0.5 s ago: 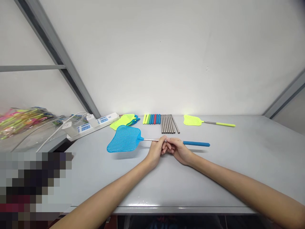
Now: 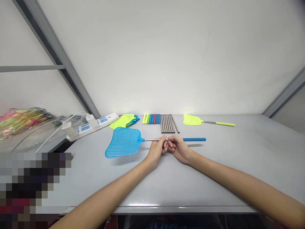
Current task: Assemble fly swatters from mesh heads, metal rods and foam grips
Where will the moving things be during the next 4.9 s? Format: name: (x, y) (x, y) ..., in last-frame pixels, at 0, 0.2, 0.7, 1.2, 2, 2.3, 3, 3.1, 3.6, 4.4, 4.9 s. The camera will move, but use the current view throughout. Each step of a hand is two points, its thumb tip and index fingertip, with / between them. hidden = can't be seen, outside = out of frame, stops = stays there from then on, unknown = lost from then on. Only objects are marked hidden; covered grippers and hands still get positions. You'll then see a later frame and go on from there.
blue fly swatter with metal rod and blue grip: (154, 140) (154, 140) (154, 138) (157, 137) (156, 139) (157, 139) (157, 141) (157, 141) (158, 136) (158, 137) (150, 145)
left hand: (165, 136)/(165, 148) (165, 136)/(164, 147) (165, 134)/(162, 144) (167, 132)/(165, 143) (173, 135)/(174, 147) (172, 136)/(173, 147) (169, 136)/(165, 144) (170, 136)/(166, 144) (169, 133)/(163, 139) (170, 134)/(164, 141) (178, 139)/(172, 152)
right hand: (169, 138)/(174, 147) (169, 138)/(175, 145) (173, 135)/(179, 141) (178, 134)/(185, 140) (176, 134)/(179, 148) (174, 138)/(180, 147) (177, 136)/(185, 142) (177, 136)/(186, 141) (179, 135)/(185, 138) (181, 137)/(191, 143) (176, 141)/(182, 149)

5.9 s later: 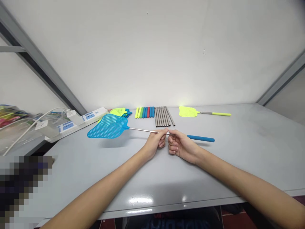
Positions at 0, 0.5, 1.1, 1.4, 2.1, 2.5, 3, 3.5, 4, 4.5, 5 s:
right hand: (171, 131)/(173, 141) (171, 131)/(174, 140) (171, 131)/(173, 140) (170, 132)/(173, 141) (170, 131)/(173, 140) (170, 130)/(172, 140) (171, 130)/(172, 139) (171, 131)/(172, 139) (174, 128)/(181, 118) (173, 128)/(179, 118) (173, 129)/(177, 122)

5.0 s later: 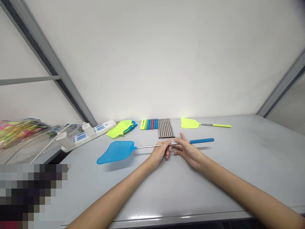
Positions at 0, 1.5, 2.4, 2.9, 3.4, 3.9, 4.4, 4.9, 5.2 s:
left hand: (170, 140)/(170, 151) (168, 137)/(169, 142) (166, 137)/(162, 132) (166, 137)/(164, 133) (166, 138)/(173, 149) (167, 138)/(169, 152) (171, 141)/(173, 151) (170, 141)/(171, 154) (170, 141)/(171, 154)
right hand: (176, 140)/(180, 133) (174, 136)/(171, 138) (176, 135)/(174, 131) (176, 135)/(173, 134) (176, 137)/(177, 147) (175, 139)/(175, 149) (175, 139)/(173, 150) (174, 141)/(175, 152) (172, 142)/(176, 152)

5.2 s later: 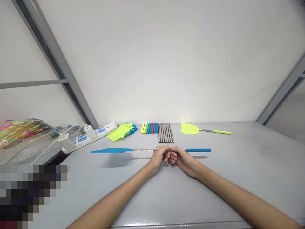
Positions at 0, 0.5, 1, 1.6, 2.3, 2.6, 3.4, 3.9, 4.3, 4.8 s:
blue fly swatter with metal rod and blue grip: (150, 150) (152, 149) (151, 146) (149, 145) (147, 143) (148, 143) (153, 147) stops
left hand: (170, 145)/(172, 159) (170, 146)/(168, 158) (169, 145)/(162, 153) (166, 143)/(158, 150) (162, 141)/(154, 148) (161, 141)/(153, 148) (162, 145)/(156, 151) (163, 145)/(156, 152) (163, 145)/(157, 152) (163, 145)/(158, 153)
right hand: (173, 147)/(176, 157) (173, 148)/(179, 156) (174, 146)/(182, 154) (175, 144)/(185, 151) (178, 141)/(188, 149) (178, 141)/(188, 148) (178, 144)/(185, 153) (178, 144)/(185, 153) (178, 145)/(184, 153) (177, 146)/(183, 155)

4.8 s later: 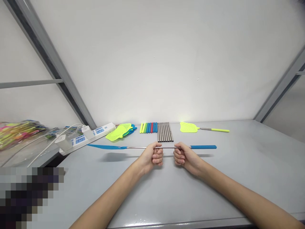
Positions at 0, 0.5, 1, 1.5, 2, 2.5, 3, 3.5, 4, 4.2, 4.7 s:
blue fly swatter with metal rod and blue grip: (151, 148) (145, 149) (143, 151) (142, 152) (141, 155) (140, 156) (140, 155) (140, 155) (140, 156) (140, 156) (138, 155)
left hand: (162, 145)/(157, 153) (170, 145)/(167, 158) (171, 147)/(170, 163) (171, 148)/(176, 163) (172, 149)/(170, 165) (172, 150)/(165, 163) (171, 151)/(163, 161) (172, 151)/(167, 163) (172, 151)/(164, 161) stops
right hand: (176, 145)/(181, 154) (174, 147)/(180, 158) (173, 148)/(177, 160) (176, 146)/(179, 161) (176, 147)/(181, 161) (174, 148)/(183, 160) (174, 149)/(183, 161) (174, 149)/(181, 161) (174, 149)/(182, 161) stops

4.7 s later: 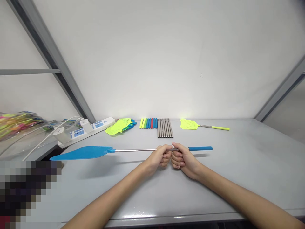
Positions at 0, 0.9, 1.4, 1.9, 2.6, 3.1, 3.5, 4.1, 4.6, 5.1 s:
blue fly swatter with metal rod and blue grip: (138, 150) (140, 149) (142, 148) (142, 148) (142, 148) (146, 148) (151, 140) (158, 131) (156, 132) (155, 134)
left hand: (172, 146)/(163, 154) (170, 143)/(171, 157) (167, 142)/(172, 157) (169, 143)/(173, 158) (169, 143)/(174, 157) (169, 144)/(169, 154) (168, 141)/(161, 149) (151, 138)/(148, 131) (145, 133)/(143, 128) (144, 133)/(143, 126)
right hand: (174, 143)/(183, 156) (173, 144)/(179, 157) (173, 144)/(178, 157) (173, 145)/(177, 157) (173, 145)/(177, 158) (172, 145)/(176, 156) (175, 142)/(177, 152) (182, 134)/(185, 145) stops

